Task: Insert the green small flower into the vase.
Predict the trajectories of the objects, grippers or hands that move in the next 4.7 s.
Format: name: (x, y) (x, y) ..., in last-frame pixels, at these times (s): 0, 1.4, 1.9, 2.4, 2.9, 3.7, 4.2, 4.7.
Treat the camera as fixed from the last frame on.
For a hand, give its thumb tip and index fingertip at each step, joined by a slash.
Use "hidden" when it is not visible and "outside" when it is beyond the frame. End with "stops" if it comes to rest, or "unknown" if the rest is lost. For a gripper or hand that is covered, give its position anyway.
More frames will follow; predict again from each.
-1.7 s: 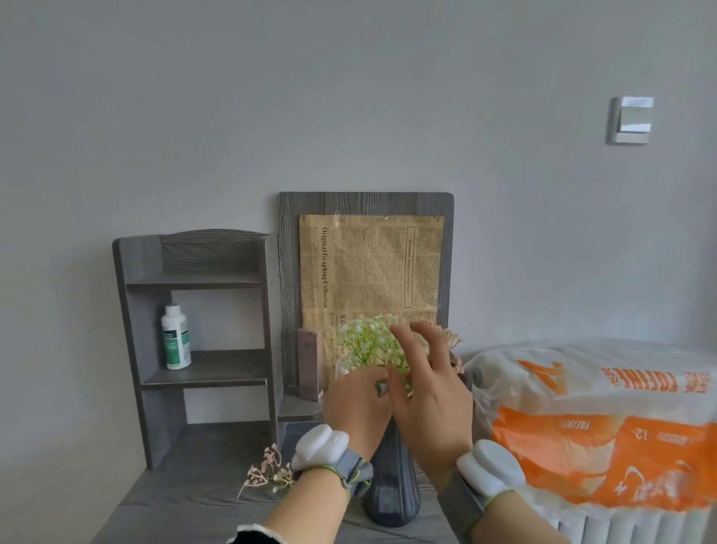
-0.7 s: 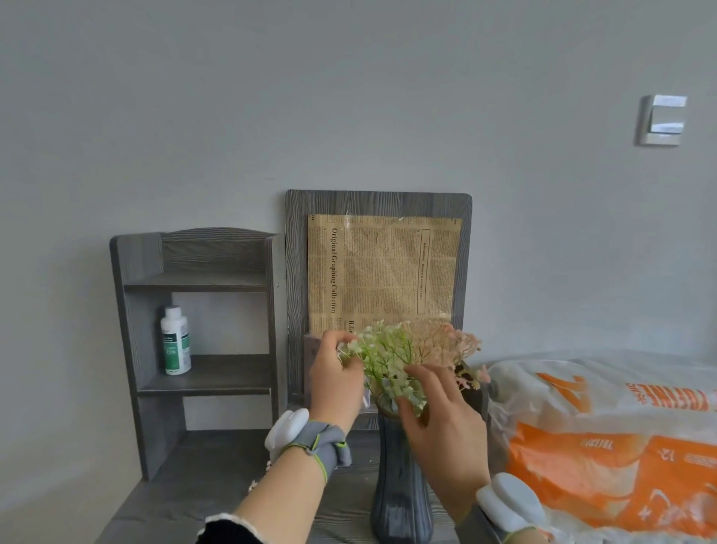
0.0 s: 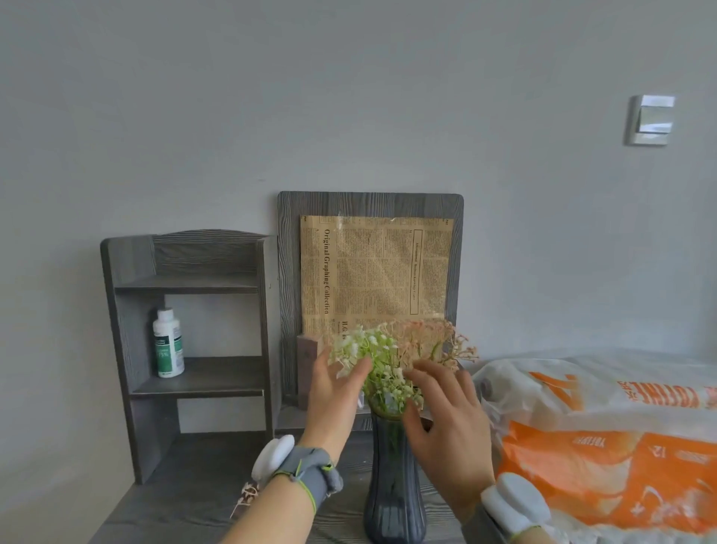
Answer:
left hand: (368, 354)/(335, 338) (405, 403)/(388, 391) (395, 399)/(378, 398) (387, 392)/(359, 381) (369, 382)/(381, 382) (384, 376)/(384, 385) (378, 383)/(366, 399) (380, 388)/(372, 404)
right hand: (408, 406)/(405, 374) (408, 402)/(411, 399) (413, 407)/(416, 410) (411, 394)/(417, 382) (408, 384)/(399, 388) (391, 376)/(396, 373) (395, 378)/(402, 378) (393, 395)/(406, 404)

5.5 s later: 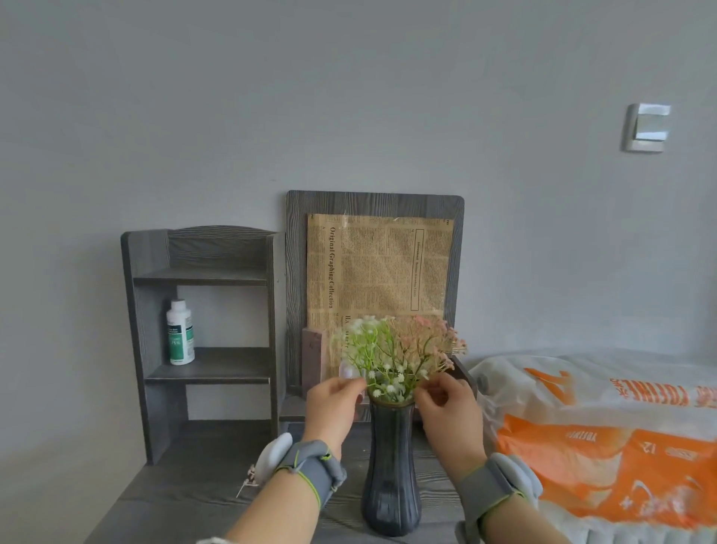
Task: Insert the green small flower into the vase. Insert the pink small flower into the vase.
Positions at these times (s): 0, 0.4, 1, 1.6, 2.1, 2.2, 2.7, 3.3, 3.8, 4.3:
small pink flower sprig: (249, 480) (249, 480) (249, 480) (249, 480) (261, 497) (257, 501) (251, 513) (236, 507) (228, 505) (250, 445)
left hand: (363, 379)/(362, 392) (364, 379)/(364, 391) (301, 430)/(306, 435) (277, 530)/(283, 525) (277, 524)/(281, 518) (277, 523)/(283, 515) (279, 524)/(284, 520) (303, 507)/(296, 529) (301, 503)/(298, 512) (318, 459)/(319, 464)
right hand: (417, 388)/(417, 389) (416, 394)/(415, 374) (391, 446)/(388, 454) (347, 533)/(341, 513) (366, 529)/(355, 521) (365, 530)/(355, 520) (363, 524)/(354, 510) (342, 537)/(335, 526) (330, 524)/(324, 518) (333, 479)/(335, 479)

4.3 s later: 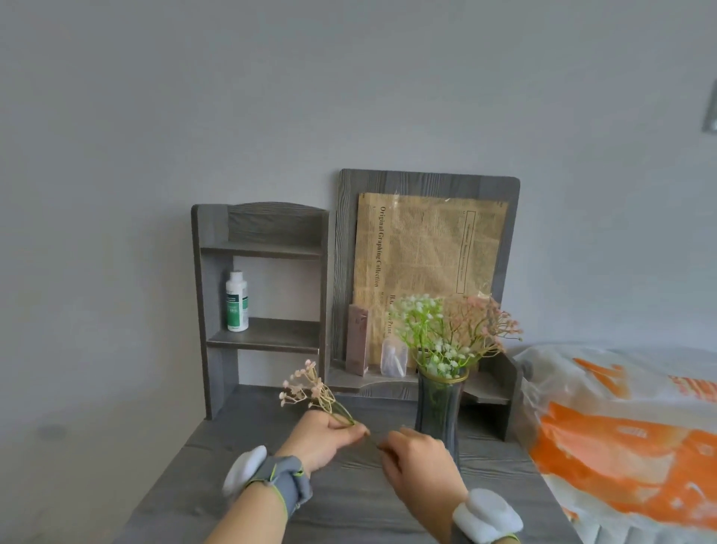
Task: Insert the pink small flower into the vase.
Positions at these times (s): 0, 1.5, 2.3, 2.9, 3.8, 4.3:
small pink flower sprig: (323, 400) (495, 199) (488, 203) (492, 193) (477, 241) (480, 274)
left hand: (366, 428)/(366, 432) (460, 406)/(427, 365) (460, 402)/(439, 363) stops
right hand: (381, 447)/(382, 447) (463, 255)/(463, 263) (455, 262)/(457, 270) (466, 254)/(469, 260) (449, 292)/(450, 297) (453, 276)/(471, 257)

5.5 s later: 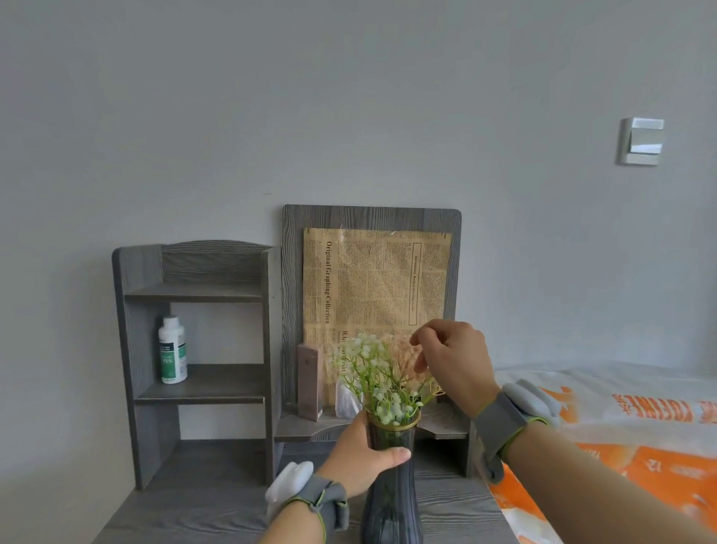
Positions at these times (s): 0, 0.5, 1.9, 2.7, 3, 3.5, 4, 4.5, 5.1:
green and white flower bunch: (372, 375) (372, 375) (370, 371) (365, 367) (363, 367) (356, 355) (363, 346) (379, 367) (378, 366)
left hand: (412, 447)/(391, 404) (411, 445)/(390, 406) (411, 400)/(387, 388) (380, 384)/(360, 385) (373, 385)/(351, 378) (397, 383)/(392, 371) (391, 358)/(382, 358) (386, 343)/(379, 345) (391, 358)/(381, 362)
right hand: (426, 334)/(410, 347) (419, 353)/(393, 357) (413, 367)/(399, 364) (404, 385)/(414, 391) (416, 397)/(422, 404) (404, 401)/(406, 386) (415, 412)/(415, 415) (422, 430)/(425, 429) (419, 407)/(423, 409)

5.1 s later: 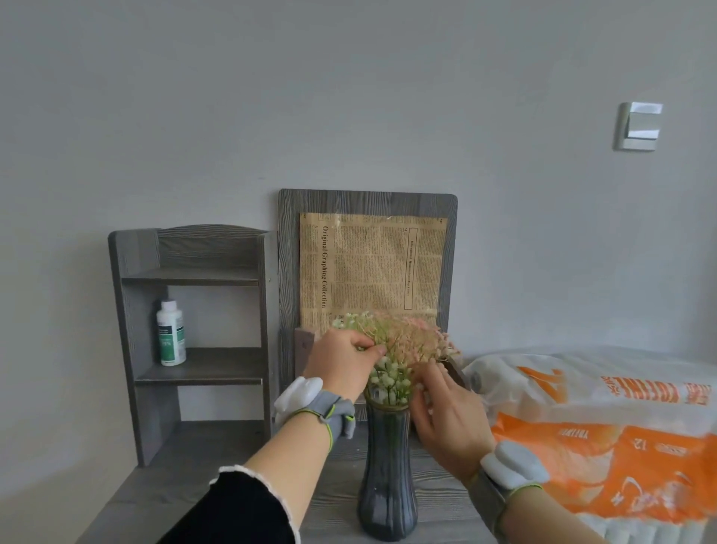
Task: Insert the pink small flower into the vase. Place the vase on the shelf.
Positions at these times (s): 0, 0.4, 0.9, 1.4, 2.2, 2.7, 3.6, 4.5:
dark ribbed glass vase: (388, 470) (388, 470) (388, 470) (388, 470) (388, 470) (386, 466) (355, 398) (188, 181)
green and white flower bunch: (373, 348) (371, 341) (368, 333) (363, 334) (365, 355) (364, 354) (351, 263) (197, 51)
left hand: (386, 339)/(377, 344) (390, 343)/(384, 355) (391, 342)/(384, 349) (385, 348)/(382, 346) (340, 414)/(353, 420) (364, 456)/(390, 434) (344, 379)/(350, 344) (210, 216)/(185, 157)
right hand: (413, 386)/(416, 388) (391, 398)/(401, 379) (398, 392)/(404, 401) (414, 390)/(408, 385) (411, 452)/(406, 429) (382, 447)/(394, 419) (355, 361)/(366, 354) (195, 145)/(227, 171)

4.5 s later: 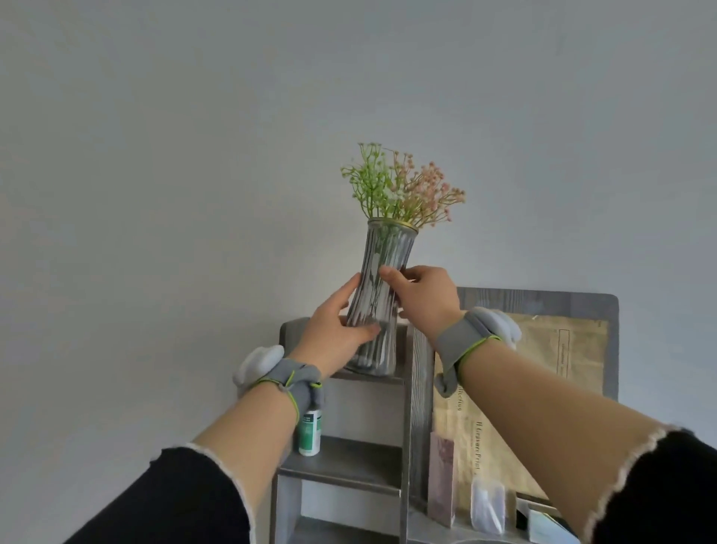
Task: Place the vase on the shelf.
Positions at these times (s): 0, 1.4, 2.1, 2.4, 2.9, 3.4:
dark ribbed glass vase: (380, 297) (365, 310) stops
green and white flower bunch: (376, 184) (347, 221) (347, 222) (348, 222) (353, 221) (354, 221)
left hand: (382, 322)/(363, 269) (382, 338)/(353, 307) (382, 350)/(350, 313) (388, 344)/(349, 323) stops
right hand: (377, 261)/(391, 278) (396, 320)/(401, 328) (395, 328)/(398, 329) (396, 328)/(399, 331) (397, 327)/(400, 334) (395, 333)/(402, 329)

